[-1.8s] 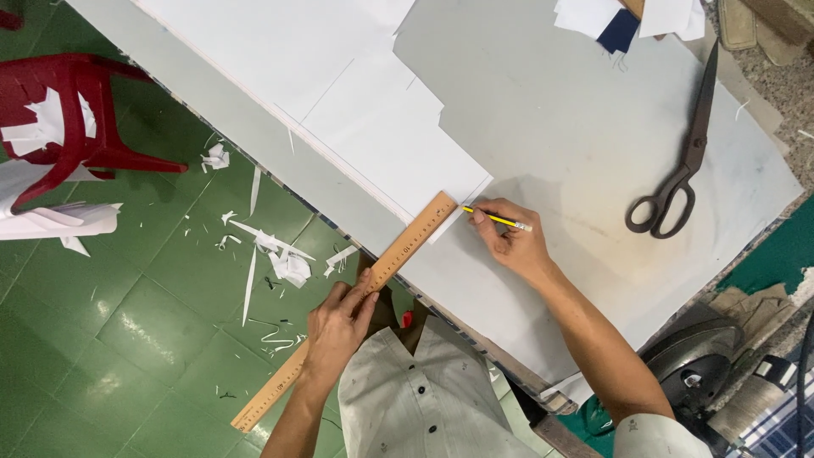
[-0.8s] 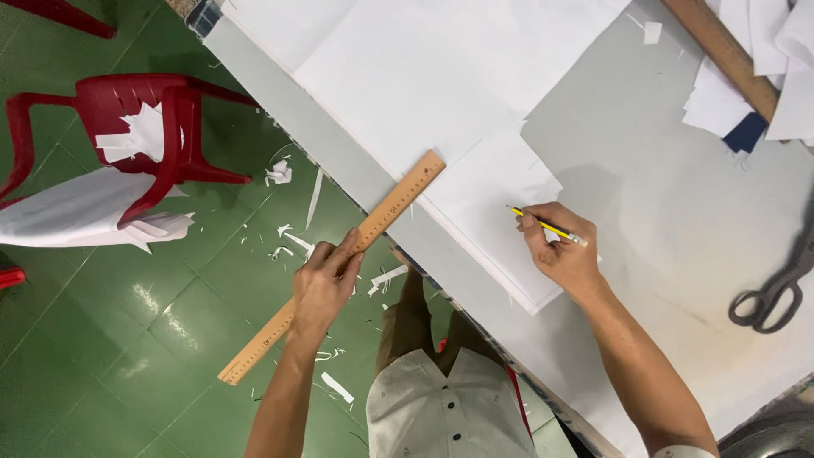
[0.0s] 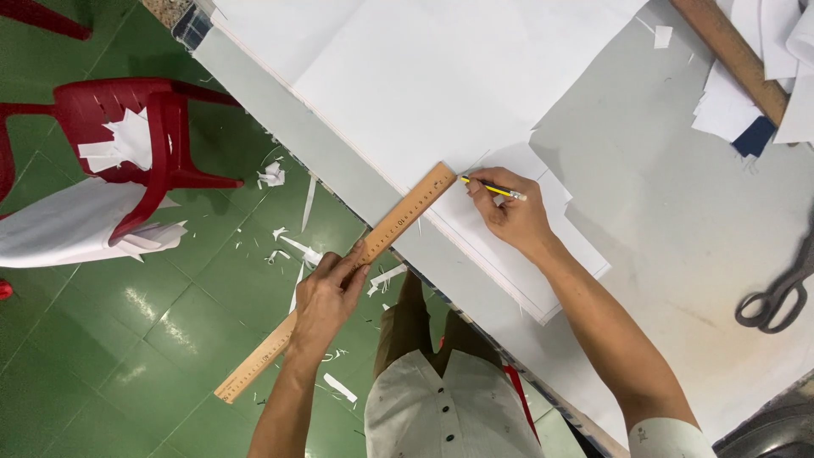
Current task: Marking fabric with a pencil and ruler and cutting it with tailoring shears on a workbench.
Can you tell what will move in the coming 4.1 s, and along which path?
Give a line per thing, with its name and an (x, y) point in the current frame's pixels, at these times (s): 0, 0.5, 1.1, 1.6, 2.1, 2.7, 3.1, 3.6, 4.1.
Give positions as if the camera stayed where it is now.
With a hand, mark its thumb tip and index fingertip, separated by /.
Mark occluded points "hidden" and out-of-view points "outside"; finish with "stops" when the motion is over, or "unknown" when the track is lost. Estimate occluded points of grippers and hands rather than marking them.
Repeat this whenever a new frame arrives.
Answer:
light wooden ruler: (336, 282) (301, 233) (494, 244) (492, 241) (497, 245) (494, 244) (489, 229) (499, 246) (415, 263)
yellow and black pencil: (493, 187) (606, 228) (648, 319) (609, 306) (603, 309) (592, 295) (461, 158) (674, 314) (688, 307)
left hand: (365, 269)/(360, 242) (313, 245)/(310, 229) (476, 220)/(478, 231) (475, 220)/(476, 231) (478, 222)/(480, 233) (476, 221)/(478, 231) (489, 227)/(490, 233) (483, 223)/(485, 232) (413, 296)/(404, 259)
right hand: (472, 184)/(472, 183) (585, 214)/(579, 212) (634, 309)/(625, 301) (594, 300)/(589, 293) (590, 304)/(585, 301) (579, 295)/(578, 293) (459, 176)/(465, 177) (645, 310)/(639, 303) (684, 298)/(692, 282)

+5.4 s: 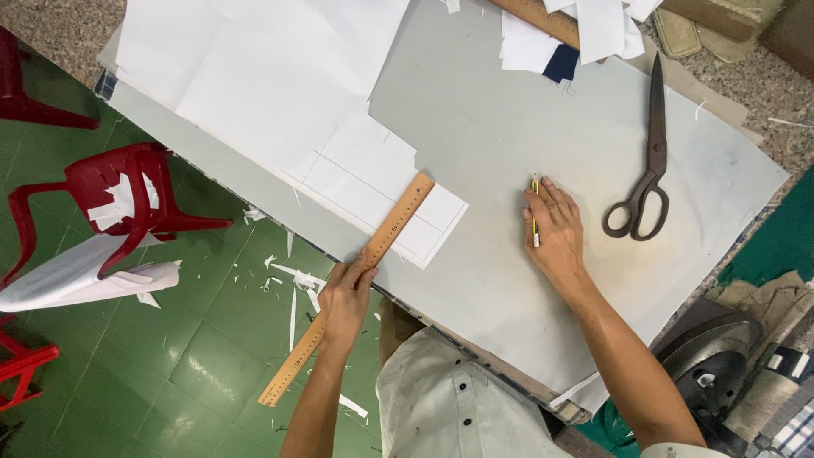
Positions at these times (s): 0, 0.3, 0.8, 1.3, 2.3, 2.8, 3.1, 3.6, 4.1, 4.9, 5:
light wooden ruler: (346, 290) (346, 289) (346, 287) (268, 231) (381, 232) (375, 229) (374, 227) (370, 228) (369, 228) (391, 215) (393, 216)
yellow and black pencil: (535, 212) (535, 212) (536, 211) (545, 217) (500, 245) (492, 244) (494, 244) (362, 153) (352, 156) (496, 242) (492, 240)
left hand: (372, 269)/(363, 249) (373, 269)/(363, 249) (373, 270)/(363, 249) (280, 246)/(273, 224) (359, 216)/(367, 223) (359, 214)/(364, 223) (357, 213)/(365, 222) (358, 216)/(366, 223) (359, 218)/(365, 225) (370, 199)/(378, 208) (370, 200)/(376, 210)
right hand: (529, 207)/(529, 193) (528, 208)/(528, 193) (529, 209)/(529, 194) (536, 211)/(538, 196) (484, 242)/(480, 239) (475, 242)/(475, 240) (479, 240)/(477, 237) (342, 157)/(344, 157) (334, 161)/(338, 160) (478, 242)/(480, 240) (473, 242)/(474, 239)

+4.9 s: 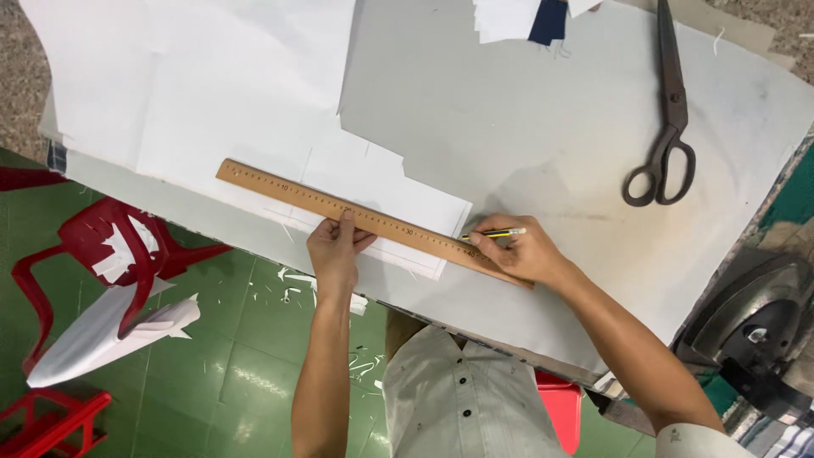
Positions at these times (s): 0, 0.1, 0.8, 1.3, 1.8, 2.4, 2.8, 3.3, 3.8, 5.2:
light wooden ruler: (375, 223) (378, 224) (385, 227) (381, 228) (369, 220) (175, 368) (354, 352) (363, 334) (366, 333) (370, 330)
yellow and black pencil: (493, 234) (489, 234) (482, 240) (451, 232) (308, 182) (568, 215) (533, 218) (497, 218) (494, 215) (493, 209)
left hand: (348, 211)/(359, 219) (349, 212)/(358, 220) (352, 214)/(364, 222) (352, 214)/(364, 223) (358, 213)/(367, 219) (101, 413)/(147, 386) (381, 313)/(368, 291) (396, 299)/(384, 278) stops
right hand: (473, 239)/(475, 234) (468, 241)/(469, 235) (464, 249)/(464, 243) (445, 241)/(447, 238) (297, 194)/(304, 192) (543, 220)/(541, 211) (511, 214)/(506, 206) (478, 219)/(475, 211) (473, 215)/(471, 208) (474, 208)/(470, 201)

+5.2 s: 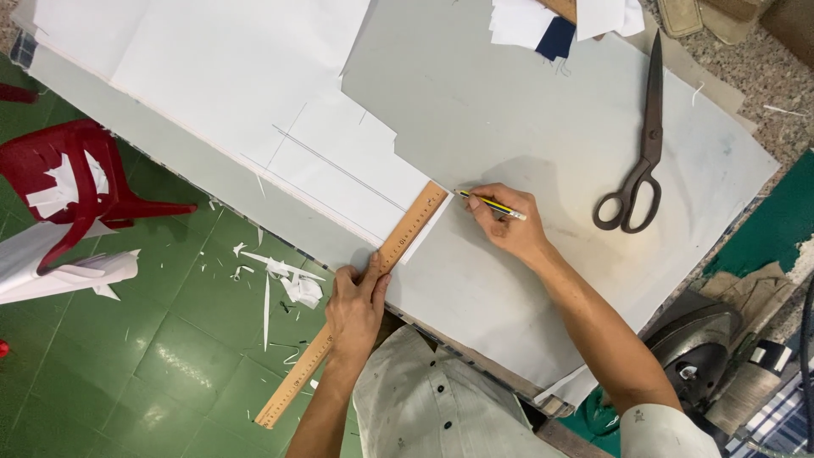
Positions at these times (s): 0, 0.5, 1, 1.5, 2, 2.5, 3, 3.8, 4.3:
light wooden ruler: (351, 305) (350, 307) (275, 276) (234, 253) (234, 249) (237, 251) (186, 186) (388, 191) (381, 186)
yellow and black pencil: (490, 204) (481, 205) (484, 193) (374, 137) (367, 126) (363, 129) (506, 173) (507, 272) (502, 274)
left hand: (387, 279)/(377, 254) (387, 278)/(376, 255) (310, 253)/(297, 236) (271, 224)/(256, 203) (271, 222)/(258, 200) (274, 226)/(262, 203) (191, 202)/(184, 183) (351, 175)/(356, 187) (358, 176)/(293, 130)
right hand: (472, 200)/(469, 194) (462, 203)/(462, 198) (460, 188)/(463, 178) (348, 144)/(352, 139) (338, 127)/(347, 124) (342, 128)/(345, 130) (476, 160)/(479, 160) (486, 270)/(493, 255) (493, 273)/(494, 256)

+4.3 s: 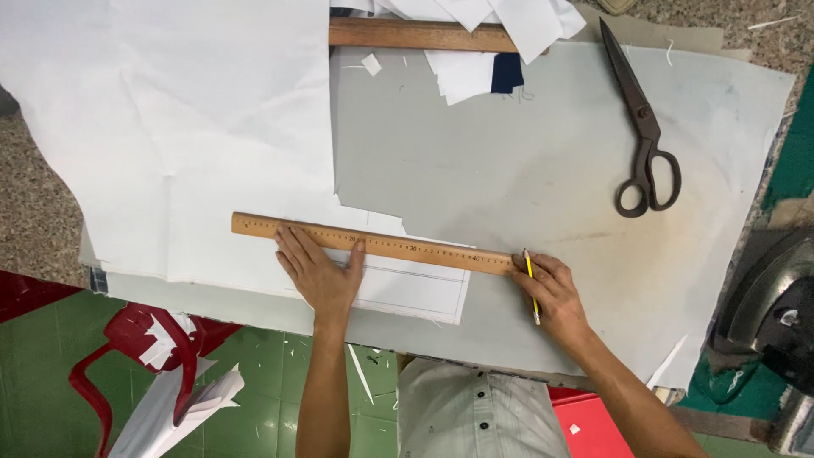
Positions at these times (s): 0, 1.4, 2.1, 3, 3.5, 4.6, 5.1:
light wooden ruler: (384, 246) (384, 241) (388, 243) (395, 247) (387, 244) (343, 272) (312, 308)
yellow and black pencil: (532, 286) (536, 282) (541, 281) (411, 224) (339, 216) (599, 344) (512, 301)
left hand: (362, 242)/(291, 227) (372, 240)/(293, 225) (373, 242)/(296, 228) (383, 246)/(307, 231) (378, 246)/(304, 229) (365, 265)/(289, 263) (327, 311)/(299, 307)
right hand: (523, 287)/(516, 272) (524, 283)/(518, 269) (526, 279)/(520, 268) (391, 230)/(396, 225) (324, 228)/(326, 222) (581, 322)/(581, 314) (497, 298)/(492, 288)

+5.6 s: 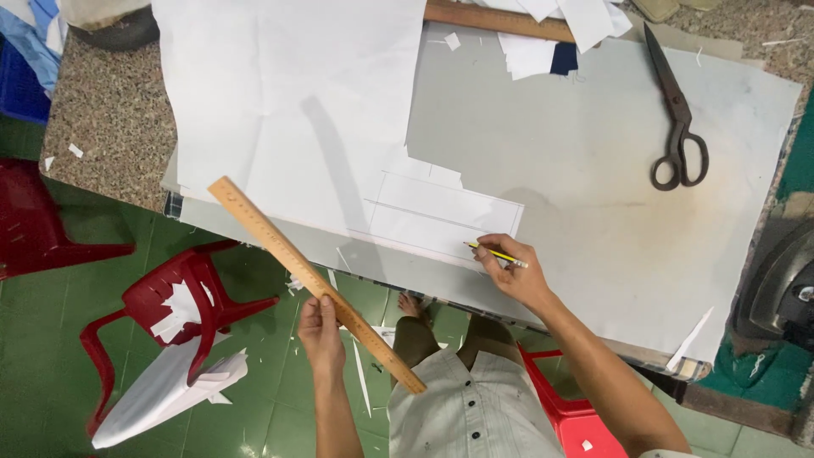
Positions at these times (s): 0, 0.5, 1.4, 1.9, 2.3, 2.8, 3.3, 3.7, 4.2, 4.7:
light wooden ruler: (318, 286) (340, 271) (390, 250) (392, 242) (391, 242) (391, 242) (396, 253) stops
yellow and black pencil: (496, 253) (471, 282) (461, 277) (454, 251) (453, 252) (451, 245) (453, 244) (442, 233) stops
left hand: (323, 301)/(329, 300) (345, 279)/(347, 278) (396, 241)/(391, 244) (397, 239)/(389, 245) (397, 240)/(390, 246) (397, 240)/(391, 244) (400, 249)/(391, 257) stops
right hand: (482, 250)/(479, 242) (459, 277)/(458, 270) (448, 268)/(453, 261) (444, 242)/(444, 240) (441, 243)/(443, 241) (441, 236)/(442, 237) (442, 234)/(442, 234) (433, 225)/(435, 224) stops

